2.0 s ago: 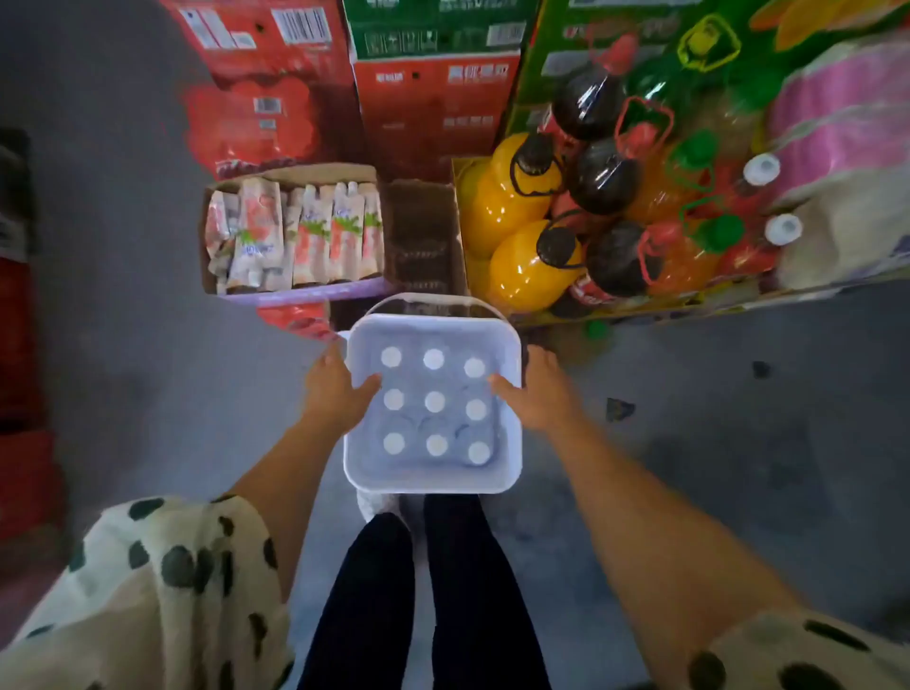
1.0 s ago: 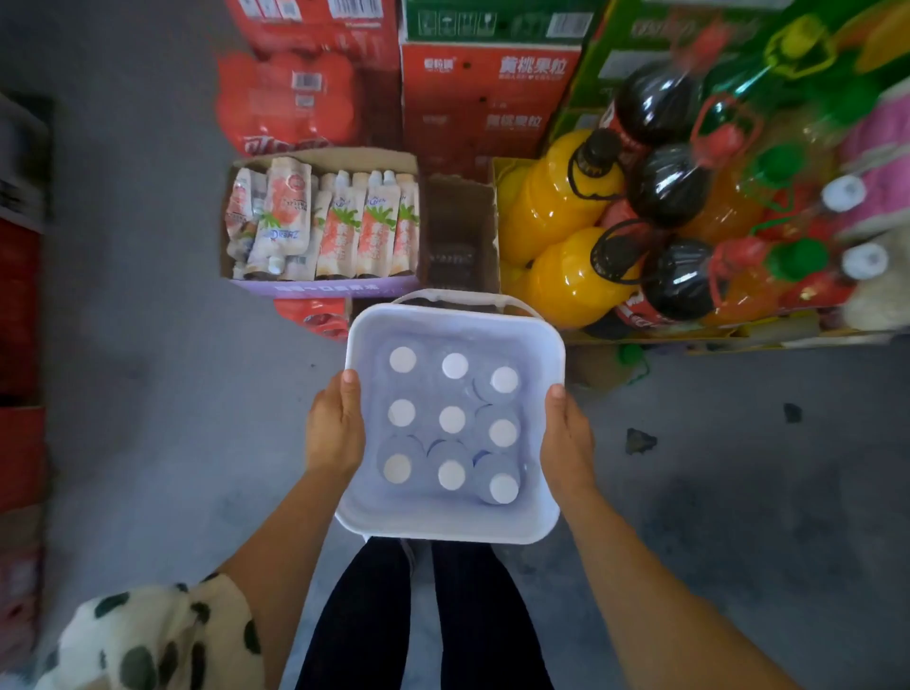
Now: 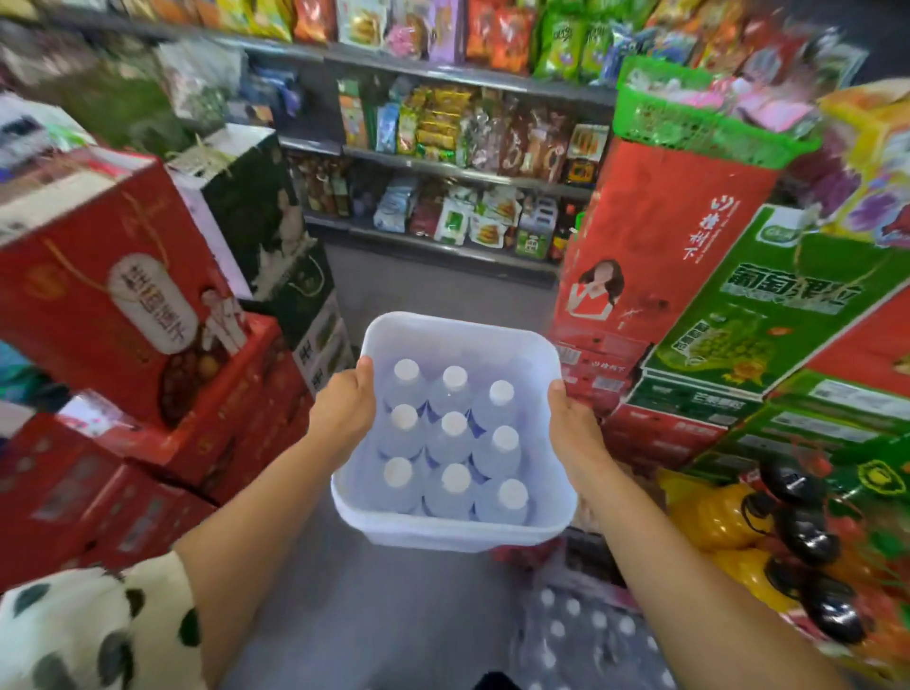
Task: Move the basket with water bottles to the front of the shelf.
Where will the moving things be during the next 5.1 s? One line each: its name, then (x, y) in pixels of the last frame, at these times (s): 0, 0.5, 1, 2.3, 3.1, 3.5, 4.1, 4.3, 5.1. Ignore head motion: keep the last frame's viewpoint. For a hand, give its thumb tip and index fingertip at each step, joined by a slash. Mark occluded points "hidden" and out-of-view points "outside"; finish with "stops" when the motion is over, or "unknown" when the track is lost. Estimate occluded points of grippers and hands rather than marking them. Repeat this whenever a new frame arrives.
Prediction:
white plastic basket with handle: (455, 431) (412, 243) (390, 126) (139, 46) outside outside outside outside (11, 121)
blue-label water bottle: (498, 407) (443, 223) (411, 111) (140, 21) outside outside (3, 59) (4, 71) (30, 118)
blue-label water bottle: (499, 451) (446, 244) (413, 122) (156, 31) outside outside outside outside (19, 123)
blue-label water bottle: (506, 502) (446, 250) (411, 115) (166, 27) outside outside outside outside outside
left hand: (366, 348)/(372, 379) (338, 193)/(345, 232) (335, 98)/(344, 128) (76, 28)/(92, 56) outside outside outside outside outside/(0, 120)
right hand: (558, 380)/(546, 397) (482, 201)/(476, 234) (438, 97)/(436, 120) (148, 9)/(160, 31) (6, 22)/(18, 39) outside/(19, 59) (19, 59)/(15, 56) (19, 72)/(18, 79) (37, 115)/(39, 126)

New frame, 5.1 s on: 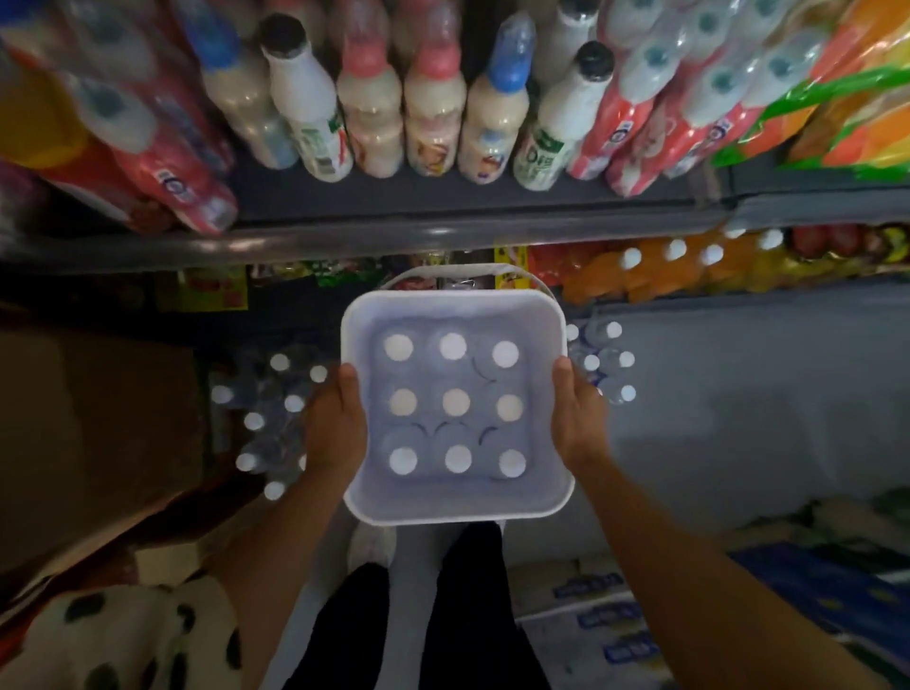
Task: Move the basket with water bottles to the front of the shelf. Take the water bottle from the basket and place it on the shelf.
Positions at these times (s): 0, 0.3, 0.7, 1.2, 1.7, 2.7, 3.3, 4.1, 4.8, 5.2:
white plastic basket with handle: (456, 407) (458, 410) (459, 421) (472, 419) (478, 418) (443, 417) (436, 429) (428, 472) stops
blue-label water bottle: (502, 360) (506, 363) (502, 373) (509, 365) (510, 368) (490, 368) (488, 374) (481, 370) (518, 359) (750, 411)
blue-label water bottle: (506, 408) (507, 409) (507, 419) (511, 410) (512, 413) (495, 414) (492, 419) stops
blue-label water bottle: (508, 458) (505, 457) (507, 467) (511, 459) (511, 461) (496, 461) (493, 469) stops
left hand: (341, 372)/(339, 379) (360, 361)/(372, 378) (356, 376)/(365, 384) (367, 373)/(365, 379) (371, 367)/(357, 358) (342, 384)/(353, 395) (344, 387)/(337, 384) (357, 384)/(326, 351) (416, 378)/(390, 297) (526, 499)/(592, 288)
right hand: (566, 358)/(543, 375) (568, 364)/(545, 376) (564, 371)/(542, 384) (563, 374)/(558, 353) (565, 359)/(562, 341) (553, 358)/(535, 360) (540, 358)/(539, 346) (486, 382)/(479, 339) (542, 358)/(528, 309) unknown

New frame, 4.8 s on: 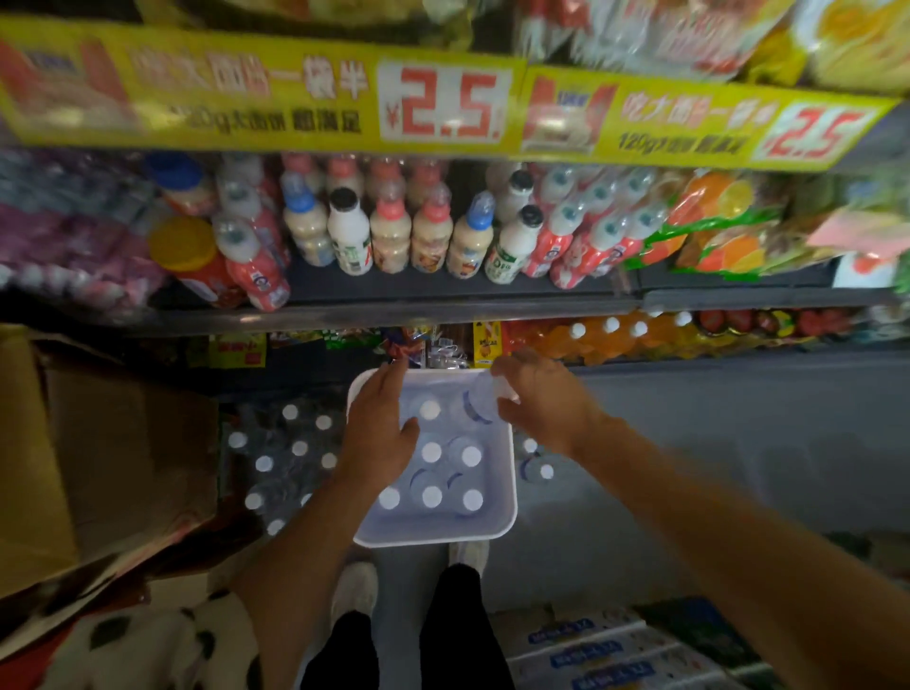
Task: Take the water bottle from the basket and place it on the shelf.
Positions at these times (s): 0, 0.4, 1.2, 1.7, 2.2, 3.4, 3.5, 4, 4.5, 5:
blue-label water bottle: (485, 398) (543, 390) hidden hidden hidden hidden hidden hidden hidden hidden
left hand: (415, 413)/(400, 356) (480, 447)/(509, 351) unknown
right hand: (500, 397)/(491, 366) (613, 372)/(574, 297) unknown

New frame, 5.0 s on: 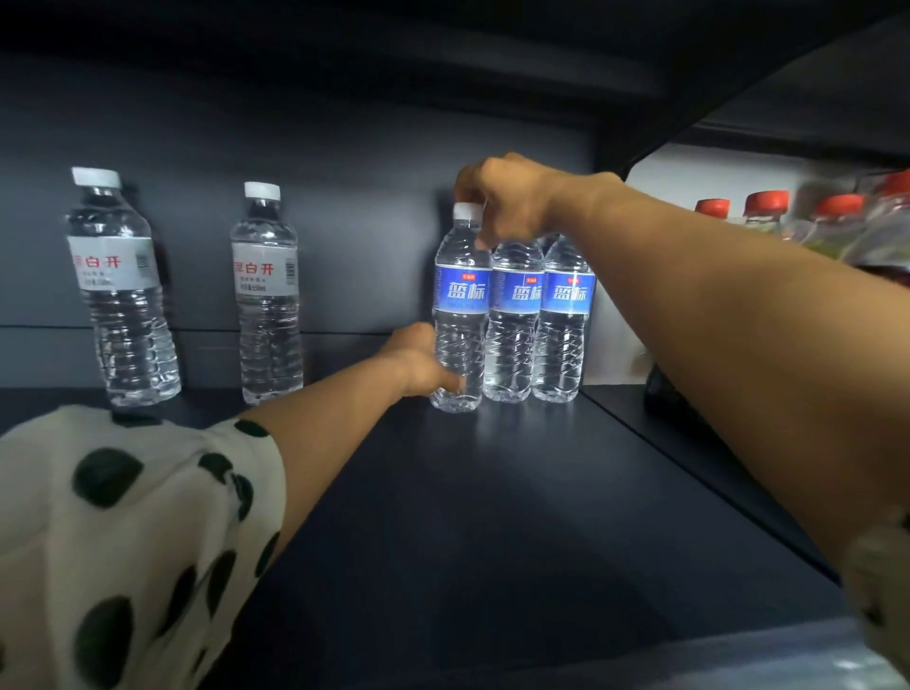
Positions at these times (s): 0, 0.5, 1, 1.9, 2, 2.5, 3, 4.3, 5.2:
left hand: (465, 389)/(452, 364) (466, 382)/(448, 360) (469, 370)/(445, 350) outside/(326, 486) unknown
right hand: (477, 248)/(466, 213) (477, 247)/(466, 210) (481, 247)/(464, 199) outside/(494, 438) unknown

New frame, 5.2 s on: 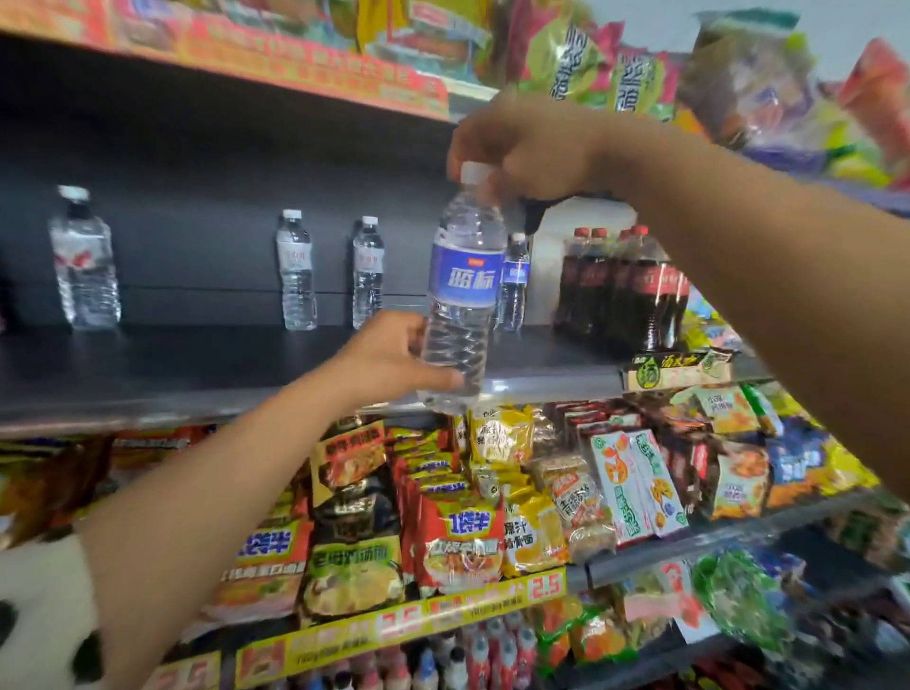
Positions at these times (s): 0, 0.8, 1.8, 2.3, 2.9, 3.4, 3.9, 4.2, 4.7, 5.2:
blue-label water bottle: (464, 289) (452, 286) (435, 278) stops
left hand: (462, 389)/(456, 351) (453, 334)/(451, 323) (438, 313)/(426, 304) (441, 316)/(426, 305) (446, 308)/(436, 298) (448, 421)/(444, 407) outside/(425, 672) outside outside outside
right hand: (487, 187)/(461, 179) (461, 232)/(448, 225) (439, 244)/(439, 232) (438, 248)/(438, 234) (479, 260)/(475, 247) (493, 399)/(491, 371) outside/(465, 644) outside outside outside

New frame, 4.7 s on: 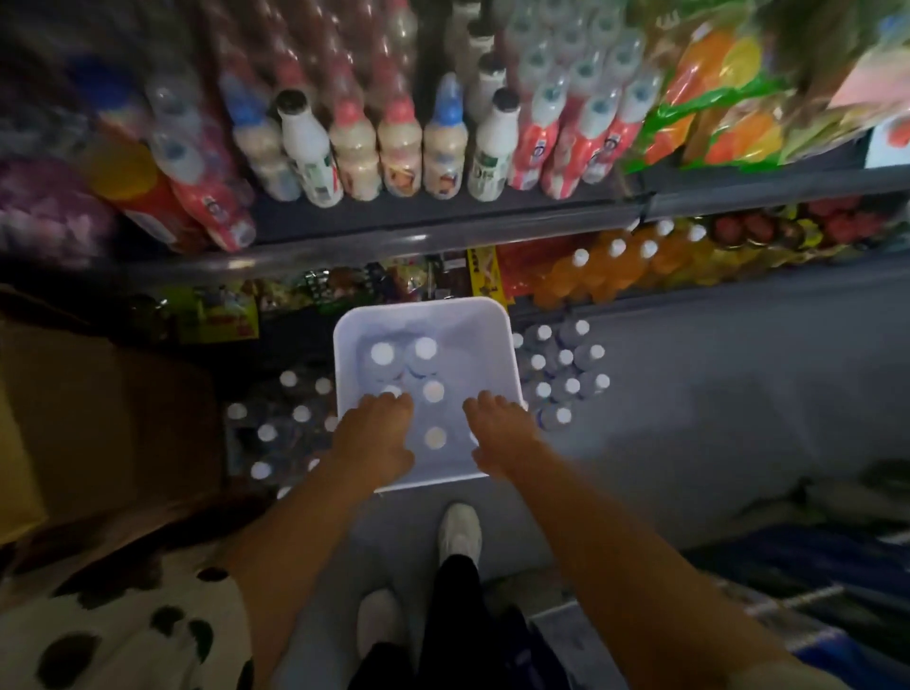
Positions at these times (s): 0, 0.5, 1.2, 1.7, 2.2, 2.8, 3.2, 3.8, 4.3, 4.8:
left hand: (409, 445)/(406, 409) (410, 451)/(409, 415) (456, 388)/(524, 218) unknown
right hand: (477, 448)/(472, 408) (487, 429)/(469, 405) unknown

